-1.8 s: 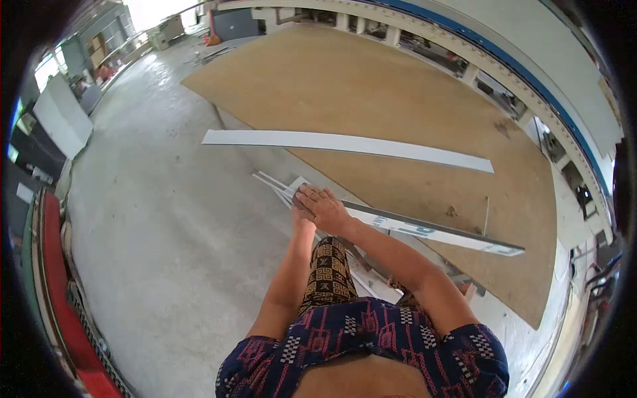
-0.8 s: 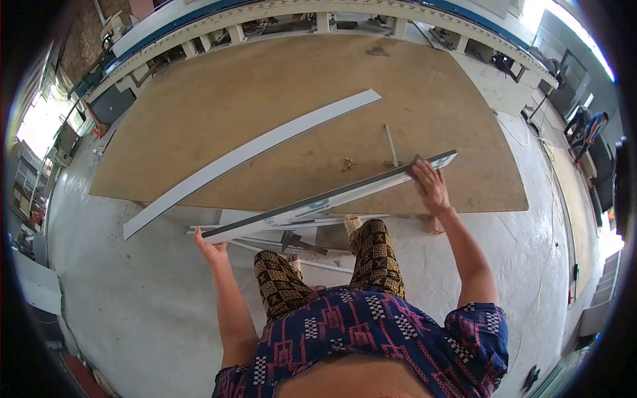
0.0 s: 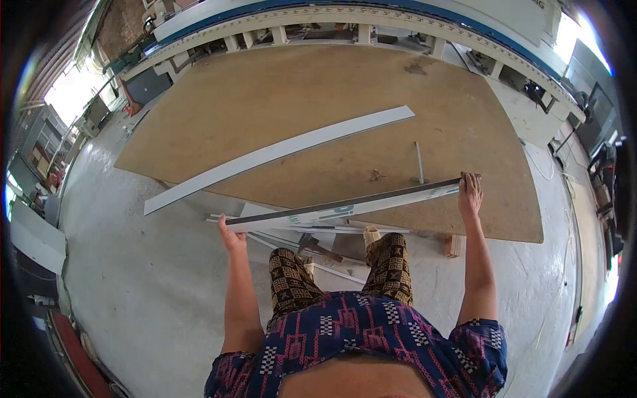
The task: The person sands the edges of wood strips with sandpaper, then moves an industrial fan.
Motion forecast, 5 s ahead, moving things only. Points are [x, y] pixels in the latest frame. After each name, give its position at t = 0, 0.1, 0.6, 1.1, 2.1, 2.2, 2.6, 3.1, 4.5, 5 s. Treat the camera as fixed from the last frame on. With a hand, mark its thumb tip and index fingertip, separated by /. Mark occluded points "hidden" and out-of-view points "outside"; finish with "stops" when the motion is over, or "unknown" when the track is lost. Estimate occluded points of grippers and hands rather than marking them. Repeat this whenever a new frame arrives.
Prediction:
white board with blue printed lettering: [348, 208] [347, 208] [340, 210] [333, 210] [320, 210] [319, 210] [324, 210] [335, 225] [326, 231] [318, 231]
brown sandpaper piece: [468, 180] [459, 182] [350, 206] [339, 207] [413, 181] [415, 180] [416, 183] [414, 208] [299, 233] [339, 226]
left hand: [221, 216]/[224, 216] [220, 217]/[224, 216] [222, 216]/[225, 216] [222, 216]/[226, 218] [228, 218]/[228, 221] [226, 218]/[227, 223] [226, 219]/[228, 222] [218, 235]/[224, 231] [209, 246]/[213, 235] [209, 246]/[214, 236]
right hand: [462, 181]/[465, 174] [454, 184]/[458, 176] [344, 223]/[344, 206] [337, 223]/[335, 207] [411, 180]/[415, 175] [411, 180]/[414, 175] [411, 183]/[413, 176] [411, 211]/[415, 202] [302, 251]/[297, 233] [340, 241]/[337, 224]

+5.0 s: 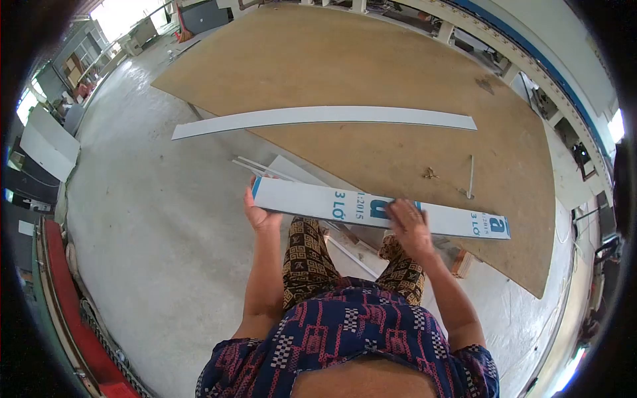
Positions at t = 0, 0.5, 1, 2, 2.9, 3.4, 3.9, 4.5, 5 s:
white board with blue printed lettering: [378, 208] [381, 208] [384, 206] [366, 160] [360, 133] stops
brown sandpaper piece: [397, 209] [496, 230] [464, 259] [429, 184] [414, 155] [402, 156] [385, 167] stops
left hand: [247, 187]/[255, 178] [243, 184]/[261, 172] [240, 183]/[256, 170] [233, 171]/[243, 167] [248, 137]/[249, 140] [260, 144]/[241, 143] [255, 185]/[236, 190] [263, 211]/[247, 216] [294, 184]/[281, 186]
right hand: [393, 225]/[395, 207] [499, 232]/[498, 227] [482, 250]/[469, 248] [445, 155]/[434, 159] [417, 128]/[415, 142] [416, 131]/[411, 147] [381, 173]/[390, 160] [384, 175]/[387, 155] [385, 175]/[385, 155]

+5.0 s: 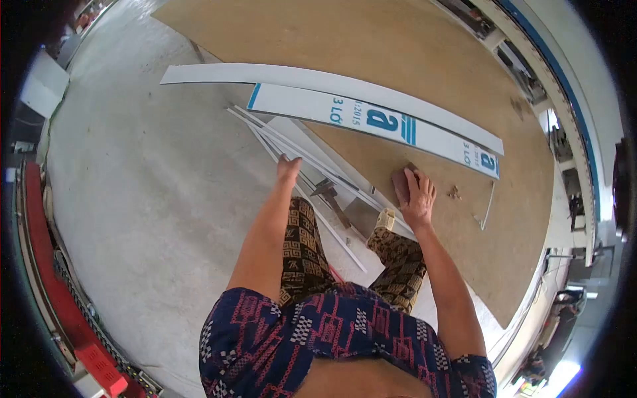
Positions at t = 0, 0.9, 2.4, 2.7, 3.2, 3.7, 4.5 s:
brown sandpaper piece: [403, 183] [407, 183] [408, 183] [408, 180] [408, 182] [412, 182] [418, 256]
long thin white strip: hidden hidden [232, 116] [313, 154] [269, 149] [219, 198] [291, 180]
left hand: [299, 158]/[283, 154] [299, 202]/[299, 204] [299, 197]/[299, 203] [315, 155]/[320, 158] [291, 146]/[299, 150] [193, 193]/[203, 192] [173, 176]/[188, 181]
right hand: [402, 190]/[408, 171] [399, 193]/[412, 174] [400, 190]/[414, 174] [403, 191]/[412, 170] [407, 190]/[413, 172] [409, 189]/[412, 174] [414, 265]/[425, 250]

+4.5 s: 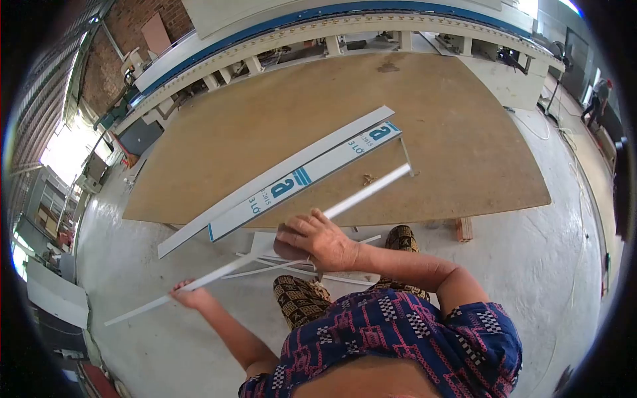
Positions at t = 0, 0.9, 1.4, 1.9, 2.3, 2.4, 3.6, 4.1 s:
brown sandpaper piece: [291, 242] [264, 220] [320, 172] [317, 184] [278, 224] [277, 218] [316, 173] [261, 213]
long thin white strip: [239, 264] [232, 240] [233, 243] [223, 257] [212, 267] [215, 266] [236, 249] [230, 251]
left hand: [169, 290]/[176, 288] [221, 240]/[221, 240] [222, 243]/[222, 244] [222, 248]/[224, 246] [215, 256]/[217, 254] [216, 257]/[218, 255] [211, 270]/[213, 267] [235, 234]/[242, 227]
right hand: [305, 251]/[284, 234] [274, 227]/[257, 213] [330, 181]/[319, 168] [319, 188]/[316, 174] [288, 234]/[274, 216] [291, 225]/[273, 209] [317, 181]/[313, 166] [273, 223]/[254, 206]

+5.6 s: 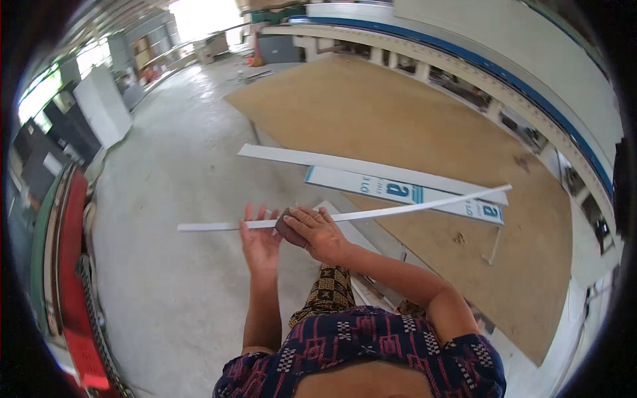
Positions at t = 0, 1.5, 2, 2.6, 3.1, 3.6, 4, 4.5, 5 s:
brown sandpaper piece: [290, 228] [374, 207] [440, 196] [405, 196] [355, 217] [407, 205] [474, 209] [403, 221] [411, 191]
long thin white strip: [343, 217] [378, 207] [368, 207] [354, 209] [337, 226] [333, 216] [327, 222] [348, 193] [365, 197]
left hand: [239, 223]/[250, 206] [250, 212]/[247, 211] [245, 213]/[242, 213] [219, 219]/[221, 214] [332, 215]/[340, 206] [255, 209]/[277, 210] [205, 216]/[227, 214] [307, 193]/[321, 190] [339, 196]/[362, 190]
right hand: [301, 239]/[290, 218] [379, 224]/[380, 201] [437, 202]/[445, 190] [405, 204]/[408, 189] [356, 223]/[358, 208] [407, 216]/[406, 200] [476, 215]/[476, 204] [416, 208]/[409, 199] [429, 186]/[420, 175]

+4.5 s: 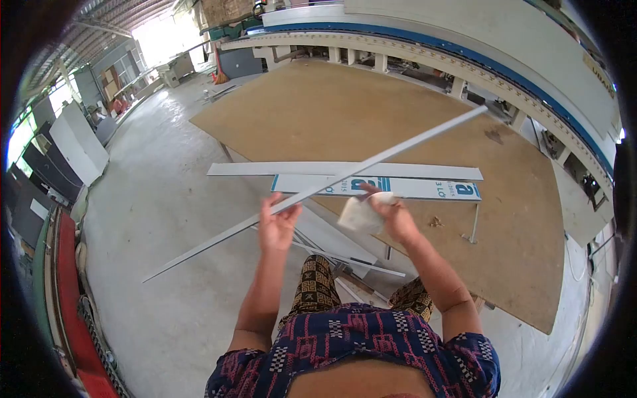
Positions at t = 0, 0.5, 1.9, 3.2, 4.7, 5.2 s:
brown sandpaper piece: [362, 214] [363, 183] [309, 208] [333, 215] [425, 190] [420, 182]
long thin white strip: [304, 195] [316, 196] [315, 188] [308, 219] [314, 218] [332, 218]
left hand: [263, 201]/[277, 197] [291, 199]/[314, 190] [257, 221]/[287, 183] [245, 216]/[252, 211] [205, 224]/[213, 219] [212, 222]/[225, 221]
right hand: [372, 199]/[365, 191] [380, 174]/[370, 166] [300, 211]/[310, 204] [340, 246]/[328, 229] [427, 195]/[424, 186] [419, 190]/[415, 182]

